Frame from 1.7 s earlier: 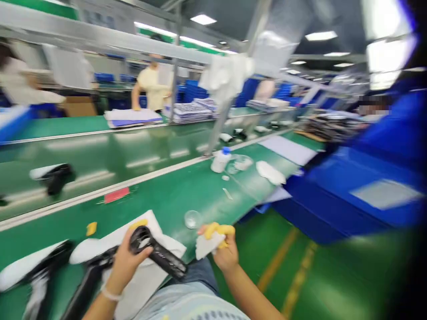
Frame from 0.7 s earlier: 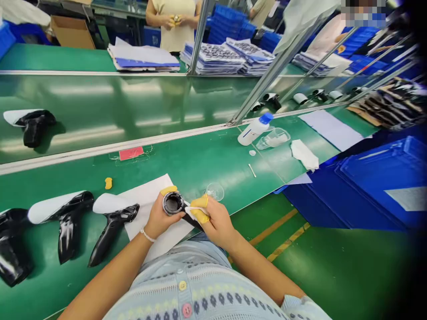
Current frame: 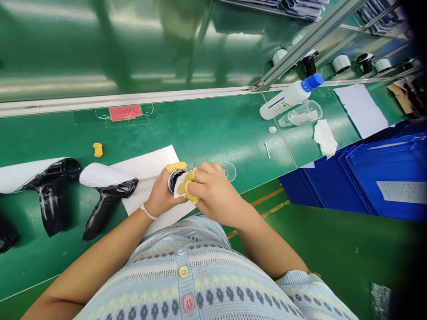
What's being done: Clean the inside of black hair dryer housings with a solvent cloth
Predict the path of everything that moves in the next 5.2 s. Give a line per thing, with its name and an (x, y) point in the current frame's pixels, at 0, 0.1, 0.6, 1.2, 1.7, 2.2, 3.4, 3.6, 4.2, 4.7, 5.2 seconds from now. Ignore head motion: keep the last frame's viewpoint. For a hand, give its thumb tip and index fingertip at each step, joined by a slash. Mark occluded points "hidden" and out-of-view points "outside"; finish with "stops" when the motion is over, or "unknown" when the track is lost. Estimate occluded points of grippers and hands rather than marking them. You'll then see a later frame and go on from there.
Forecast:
black and white hair dryer housing: (176, 182) (186, 187) (187, 189) (187, 189) (186, 188) (186, 187) (185, 188) (185, 187) (185, 188) (187, 207) (177, 266)
small white cleaning cloth: (181, 186) (199, 185) (188, 173) (194, 180) (187, 174) (194, 158) (199, 183) (198, 179) (201, 185) (205, 194) (198, 192)
left hand: (192, 193)/(183, 168) (193, 193)/(183, 167) (194, 194)/(182, 168) (194, 194)/(183, 167) (193, 193)/(182, 167) (191, 192)/(181, 166) (192, 194)/(179, 167) (192, 193)/(178, 166) (191, 194)/(178, 167) (193, 212)/(180, 176) (186, 258)/(159, 205)
right hand: (193, 189)/(189, 196) (208, 181)/(205, 185) (188, 172)/(186, 172) (187, 172)/(191, 172) (186, 172)/(190, 172) (194, 144)/(196, 145) (190, 174)/(188, 169) (189, 173)/(187, 169) (195, 179)/(192, 174) (208, 201)/(208, 200) (200, 203)/(197, 203)

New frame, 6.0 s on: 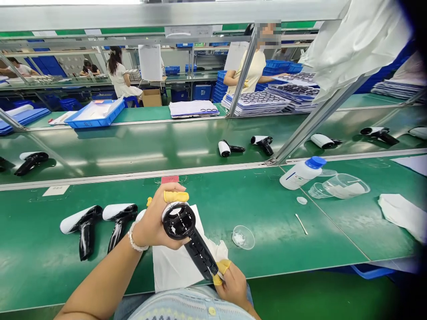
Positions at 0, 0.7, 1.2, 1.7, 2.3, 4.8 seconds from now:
black and white hair dryer housing: (185, 230) (194, 203) (194, 253) (191, 263) (191, 261) (131, 155)
small white cleaning cloth: (218, 253) (224, 253) (185, 224) (186, 231) (193, 232) hidden
left hand: (189, 236)/(187, 201) (190, 209)/(197, 189) (189, 240)/(194, 225) (191, 251)/(193, 228) (194, 252)/(193, 223) (210, 262)/(211, 259)
right hand: (219, 271)/(215, 267) (227, 252)/(226, 253) (187, 220)/(188, 230) (188, 229)/(185, 235) (193, 226)/(193, 235) unknown

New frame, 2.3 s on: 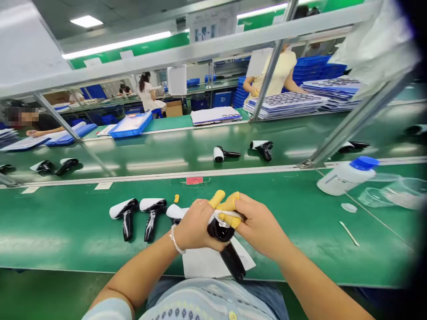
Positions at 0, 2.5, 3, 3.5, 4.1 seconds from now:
black and white hair dryer housing: (224, 238) (163, 156) stops
small white cleaning cloth: (224, 217) hidden hidden hidden (232, 259)
yellow rubber finger cot: hidden hidden (235, 263) (242, 261) (248, 194)
left hand: (224, 239)/(222, 213) (238, 258)/(239, 256) (232, 278)/(229, 267) (242, 283)/(235, 262) (246, 199)/(243, 198)

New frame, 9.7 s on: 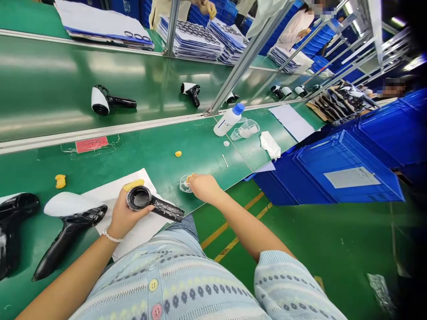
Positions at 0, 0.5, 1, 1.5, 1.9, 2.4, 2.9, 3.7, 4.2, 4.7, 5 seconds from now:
black and white hair dryer housing: (148, 202) (148, 201) (140, 200) (149, 201) (150, 202) (149, 202) (149, 205) (139, 200) (137, 199) (147, 198) (148, 199)
small white cleaning cloth: (189, 185) (187, 185) (139, 196) (194, 164) (198, 211) (185, 201) (172, 191) (141, 202) (140, 194) (147, 187) (145, 186)
left hand: (152, 202)/(140, 183) (152, 204)/(143, 185) (150, 206)/(146, 185) (151, 204)/(145, 184) (151, 204)/(145, 185) (155, 214)/(147, 184) (153, 212)/(147, 186) (151, 204)/(145, 185) (152, 203)/(145, 184) (155, 205)/(145, 184) (155, 206)/(145, 184)
right hand: (191, 184)/(190, 184) (191, 183)/(191, 183) (140, 197)/(142, 199) (204, 159)/(199, 153) (197, 199)/(199, 204) unknown

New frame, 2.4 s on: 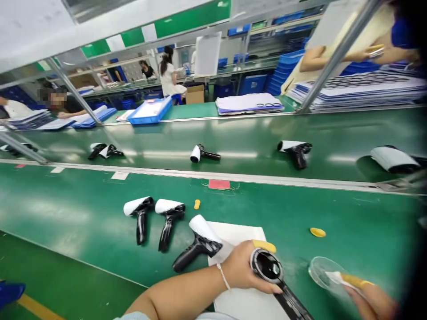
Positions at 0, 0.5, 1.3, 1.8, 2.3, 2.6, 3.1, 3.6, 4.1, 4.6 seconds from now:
black and white hair dryer housing: (274, 276) (279, 282) (261, 263) (259, 261) (273, 270) (273, 272) (275, 273) (271, 267) (272, 270) (270, 271)
small white cleaning cloth: outside (329, 294) (270, 271) (270, 260) (280, 257) (278, 255) (300, 276) (289, 270) (285, 288) (279, 285)
left hand: (285, 302)/(271, 249) (287, 300)/(276, 254) (277, 282)/(272, 251) (280, 282)/(273, 250) (285, 290)/(273, 250) (284, 289)/(273, 250) (285, 290)/(275, 251) (283, 287)/(275, 250) (283, 290)/(277, 253) (282, 291)/(278, 255)

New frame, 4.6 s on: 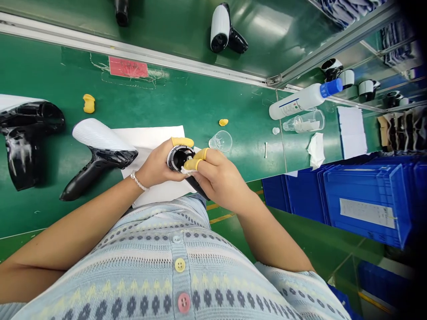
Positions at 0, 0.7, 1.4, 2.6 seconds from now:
black and white hair dryer housing: (181, 161) (173, 161) (177, 156) (173, 156)
small white cleaning cloth: (187, 170) (172, 151) (174, 171) (170, 166)
right hand: (196, 168)/(194, 178) (179, 151)/(177, 157) (177, 165)/(174, 171) (179, 159)/(171, 164)

